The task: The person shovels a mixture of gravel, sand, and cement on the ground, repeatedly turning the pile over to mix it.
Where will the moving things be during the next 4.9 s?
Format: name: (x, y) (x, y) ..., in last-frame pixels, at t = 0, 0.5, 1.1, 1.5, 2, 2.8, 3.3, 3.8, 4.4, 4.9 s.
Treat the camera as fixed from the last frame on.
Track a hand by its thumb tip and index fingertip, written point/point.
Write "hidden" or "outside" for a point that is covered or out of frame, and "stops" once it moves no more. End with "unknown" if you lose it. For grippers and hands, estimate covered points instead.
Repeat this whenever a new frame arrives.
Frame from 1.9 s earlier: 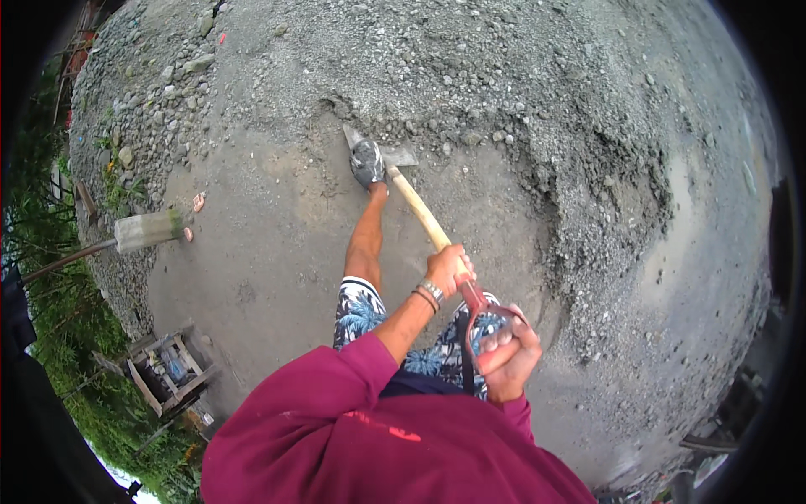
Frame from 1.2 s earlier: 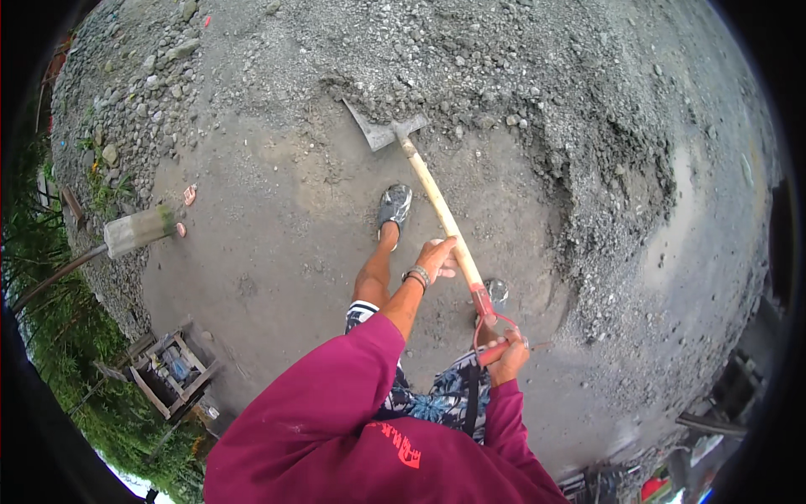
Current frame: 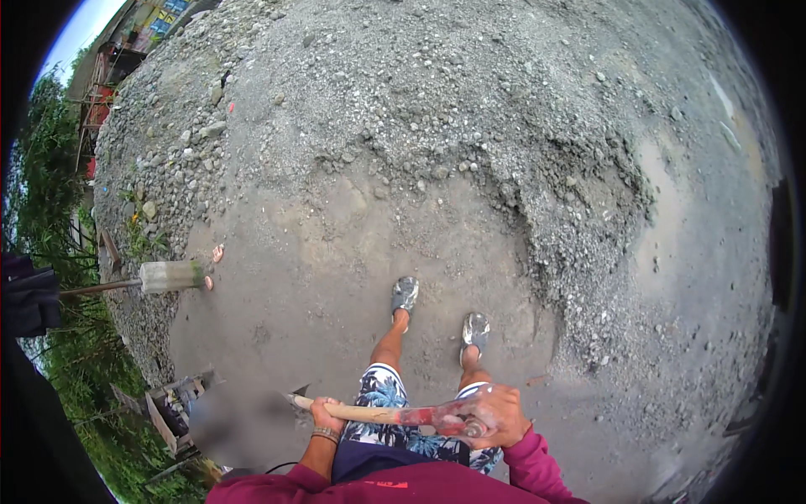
shovel with wooden shaft and red D-grip: (363, 413) (442, 372) (454, 322) (436, 244) (435, 220) (451, 243) (399, 394) (455, 398) (494, 319) (504, 271)
left hand: (326, 392)/(325, 400) (436, 345)/(434, 348) (475, 344)/(474, 348) (456, 256)/(455, 260) (455, 228)/(454, 233) (444, 218)/(443, 222) (347, 358)/(344, 366) (438, 363)/(435, 367) (507, 337)/(505, 339) (521, 296)/(519, 301)
right hand: (467, 424)/(471, 409) (525, 464)/(525, 450) (505, 434)/(506, 423) (501, 332)/(497, 321) (499, 296)/(502, 285) (541, 333)/(546, 336) (519, 422)/(528, 412) (551, 475)/(550, 457) (537, 419)/(537, 405) (565, 369)/(562, 355)

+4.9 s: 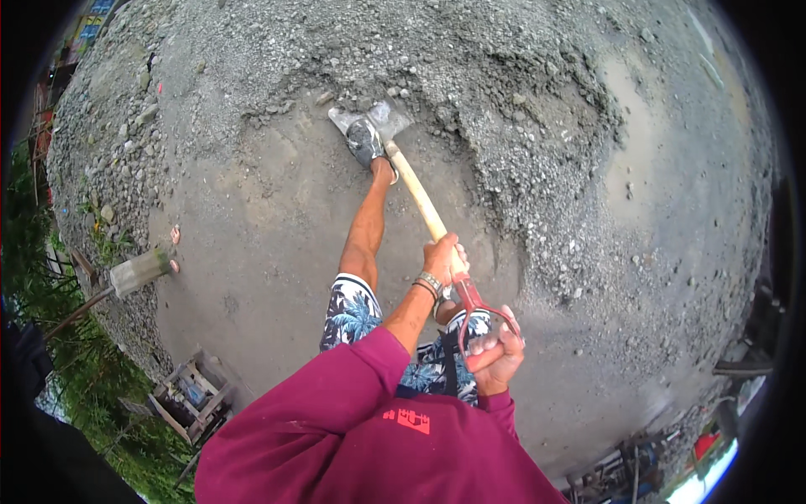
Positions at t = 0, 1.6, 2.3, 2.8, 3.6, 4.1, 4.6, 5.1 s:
shovel with wooden shaft and red D-grip: (428, 214) (397, 186) (373, 250) (307, 413) (297, 280) (223, 211) (215, 164) (209, 179)
left hand: (457, 239)/(455, 244) (405, 162)/(404, 167) (340, 209)/(338, 218) (289, 390)/(292, 393) (329, 274)/(333, 273) (255, 214)/(257, 221) (250, 160)/(252, 165) (242, 183)/(243, 187)
right hand: (509, 330)/(507, 310) (473, 306)/(476, 307) (529, 323)/(540, 324) (374, 413)/(372, 403) (335, 405)/(351, 381) (234, 265)/(254, 252) (217, 185)/(229, 179) (212, 201)/(226, 193)

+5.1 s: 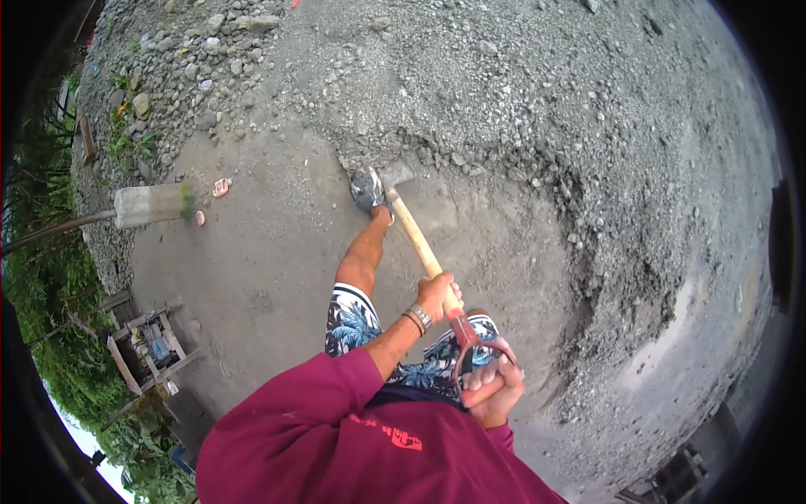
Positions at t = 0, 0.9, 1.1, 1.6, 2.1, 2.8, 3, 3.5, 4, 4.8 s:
shovel with wooden shaft and red D-grip: (424, 252) (463, 240) (448, 254) (408, 440) (490, 380) (482, 277) (467, 300) (489, 265) (473, 268) (469, 278)
left hand: (453, 274)/(452, 279) (451, 207)/(449, 212) (418, 216)/(416, 222) (354, 406)/(356, 409) (487, 337)/(484, 340) (489, 283)/(487, 286) (465, 296)/(462, 301) (492, 263)/(489, 267) (479, 272)/(477, 276) (473, 255)/(467, 262)
right hand: (508, 362)/(502, 338) (566, 341)/(568, 337) (582, 326)/(587, 324) (530, 456)/(540, 446) (541, 472)/(538, 457) (557, 385)/(552, 367) (488, 425)/(503, 398) (549, 378)/(553, 354) (529, 386)/(531, 363) (512, 388)/(514, 390)

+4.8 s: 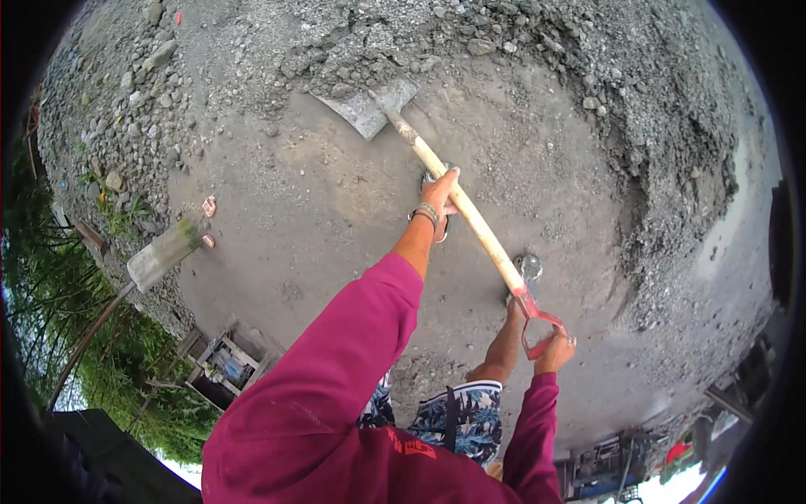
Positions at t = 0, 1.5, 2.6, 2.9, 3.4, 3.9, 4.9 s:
shovel with wooden shaft and red D-grip: (461, 202) (527, 367) (542, 255) (523, 206) (509, 187) (527, 195) (471, 416)
left hand: (455, 170)/(455, 180) (519, 315)/(514, 316) (554, 254)/(551, 260) (539, 212)/(537, 220) (528, 201)/(523, 207) (517, 146)/(513, 151) (428, 378)/(429, 384)
right hand: (557, 329)/(561, 331) (590, 463)/(589, 443) (615, 395)/(613, 367) (624, 361)/(619, 332) (586, 314)/(591, 312) (633, 346)/(637, 351) (600, 441)/(607, 426)

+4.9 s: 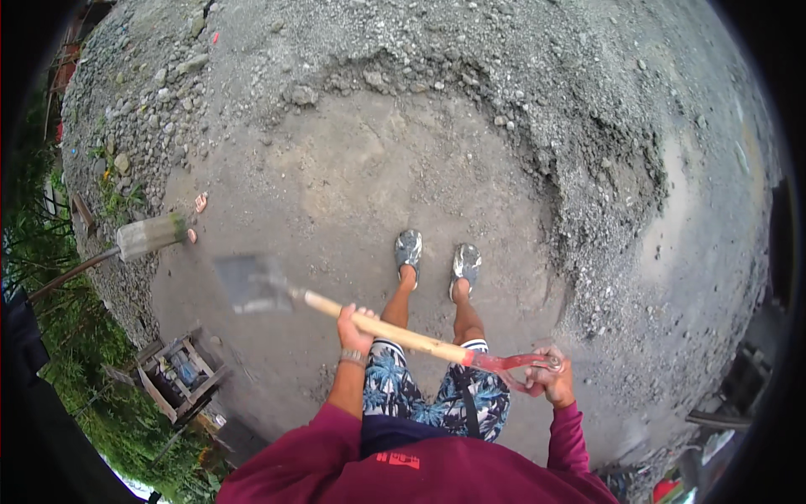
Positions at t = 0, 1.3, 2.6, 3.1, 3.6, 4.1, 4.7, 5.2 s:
shovel with wooden shaft and red D-grip: (384, 330) (453, 139) (449, 164) (362, 291) (414, 285) (383, 166) (347, 103) (350, 119)
left hand: (353, 305)/(354, 313) (480, 166)/(478, 169) (445, 145)/(446, 151) (336, 279)/(337, 288) (400, 260)/(400, 264) (417, 178)/(417, 184) (385, 119)/(389, 125) (390, 134)/(393, 139)
right hand: (529, 373)/(534, 358) (546, 230)/(540, 217) (557, 275)/(564, 281) (510, 317)/(516, 294) (552, 367)/(547, 342) (472, 224)/(462, 227) (421, 122)/(421, 117) (419, 151)/(422, 144)

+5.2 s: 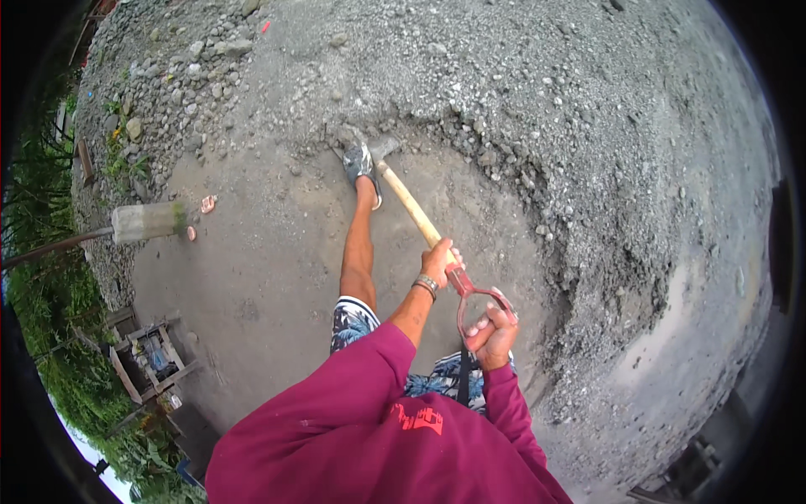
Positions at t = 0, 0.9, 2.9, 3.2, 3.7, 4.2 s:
shovel with wooden shaft and red D-grip: (423, 223) (449, 224) (277, 485) (253, 487) (231, 503) (215, 491)
left hand: (455, 245)/(456, 251) (445, 199)/(445, 205) (280, 458)/(283, 453) (252, 463)/(257, 456) (362, 472)/(365, 468) (336, 457)/(339, 453)
right hand: (492, 308)/(493, 291) (577, 338)/(571, 338) outside/(270, 503) outside outside/(224, 495) (211, 495)/(207, 484)

